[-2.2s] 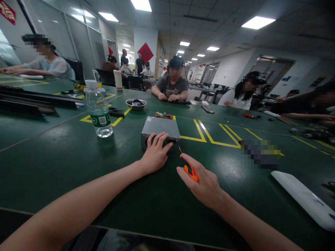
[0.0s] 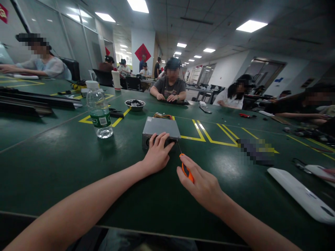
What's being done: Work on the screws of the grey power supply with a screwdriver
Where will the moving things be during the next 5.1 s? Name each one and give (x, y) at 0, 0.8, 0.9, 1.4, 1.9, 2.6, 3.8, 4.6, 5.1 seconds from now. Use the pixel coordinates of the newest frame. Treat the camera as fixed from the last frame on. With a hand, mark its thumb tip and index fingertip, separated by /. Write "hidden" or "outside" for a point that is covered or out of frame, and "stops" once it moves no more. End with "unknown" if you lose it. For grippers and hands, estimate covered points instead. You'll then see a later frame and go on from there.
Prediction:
right hand: (186, 172)/(179, 170) (182, 168)/(191, 167) (184, 170)/(185, 161) (185, 168)/(188, 163) (181, 173)/(184, 164) (191, 171)/(184, 165) (193, 166)/(190, 159) (186, 168)/(184, 162) (185, 166)/(185, 159)

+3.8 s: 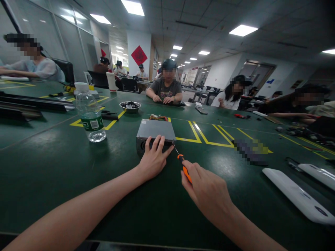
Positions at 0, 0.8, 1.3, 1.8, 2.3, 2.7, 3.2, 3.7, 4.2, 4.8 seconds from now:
orange and black screwdriver: (183, 162) (177, 163) (177, 161) (182, 157) (173, 164) (170, 166) stops
left hand: (165, 157)/(174, 146) (161, 159)/(172, 152) (160, 159)/(170, 152) (161, 160)/(171, 152) (159, 157)/(167, 154) (158, 150)/(162, 148) (160, 150)/(163, 147) stops
right hand: (187, 171)/(185, 163) (180, 173)/(178, 166) (180, 170)/(179, 163) (186, 165)/(186, 157) (176, 175)/(170, 169) (171, 179)/(166, 172) (173, 178)/(164, 174) (165, 185)/(164, 173) (163, 189)/(164, 182) (169, 185)/(167, 172)

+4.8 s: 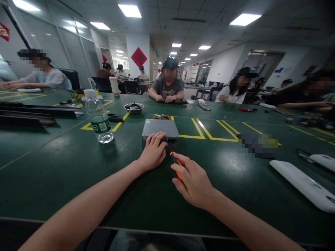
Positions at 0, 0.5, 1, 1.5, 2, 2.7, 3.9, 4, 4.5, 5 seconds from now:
left hand: (164, 150)/(167, 146) (163, 150)/(166, 149) (164, 151)/(167, 150) (162, 151)/(168, 148) (164, 151)/(173, 143) (163, 152)/(172, 144) (162, 151)/(171, 144) (161, 150)/(169, 145) (160, 148)/(167, 144) (162, 144)/(165, 139)
right hand: (175, 178)/(172, 167) (176, 173)/(173, 167) (178, 170)/(174, 162) (176, 171)/(171, 168) (177, 167)/(174, 164) (177, 165)/(179, 159) (180, 168)/(178, 160) (179, 167)/(178, 160) (178, 170)/(175, 160) (171, 169)/(168, 162)

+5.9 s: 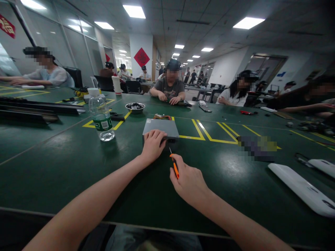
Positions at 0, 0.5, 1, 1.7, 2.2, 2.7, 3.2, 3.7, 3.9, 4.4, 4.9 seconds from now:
orange and black screwdriver: (174, 162) (173, 163) (177, 167) (185, 167) (186, 168) (187, 164) (186, 163) (188, 159) (187, 158) (181, 156) (180, 160)
left hand: (165, 141)/(167, 137) (164, 140)/(167, 137) (164, 141)/(167, 137) (163, 148)/(172, 143) (163, 149)/(173, 143) stops
right hand: (172, 169)/(171, 156) (168, 168)/(166, 167) (179, 173)/(170, 168) (187, 174)/(182, 174) (188, 174)/(183, 174) (187, 168)/(183, 168) (186, 167)/(182, 167) (191, 165)/(185, 157) (190, 165)/(183, 160) (186, 165)/(176, 159) (184, 170)/(176, 164)

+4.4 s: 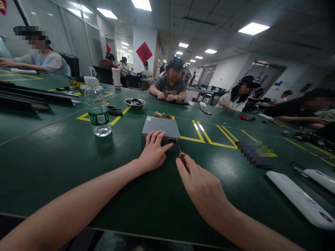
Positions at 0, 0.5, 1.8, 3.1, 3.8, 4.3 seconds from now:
right hand: (189, 170)/(178, 162) (186, 175)/(177, 168) (184, 173)/(177, 172) (189, 168)/(187, 167) (189, 171)/(185, 169) (185, 175)/(179, 170)

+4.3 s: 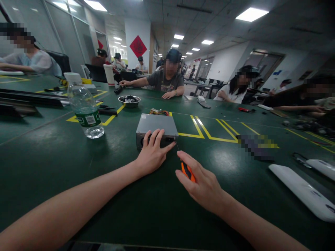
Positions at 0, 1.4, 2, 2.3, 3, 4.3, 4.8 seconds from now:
orange and black screwdriver: (184, 164) (181, 164) (185, 161) (185, 162) (187, 160) (189, 158) (187, 162)
right hand: (183, 176)/(176, 172) (182, 176)/(175, 170) (186, 171)/(182, 166) (184, 175)/(181, 171) (186, 172)/(181, 169) (191, 169)/(185, 166) (190, 173)/(184, 172)

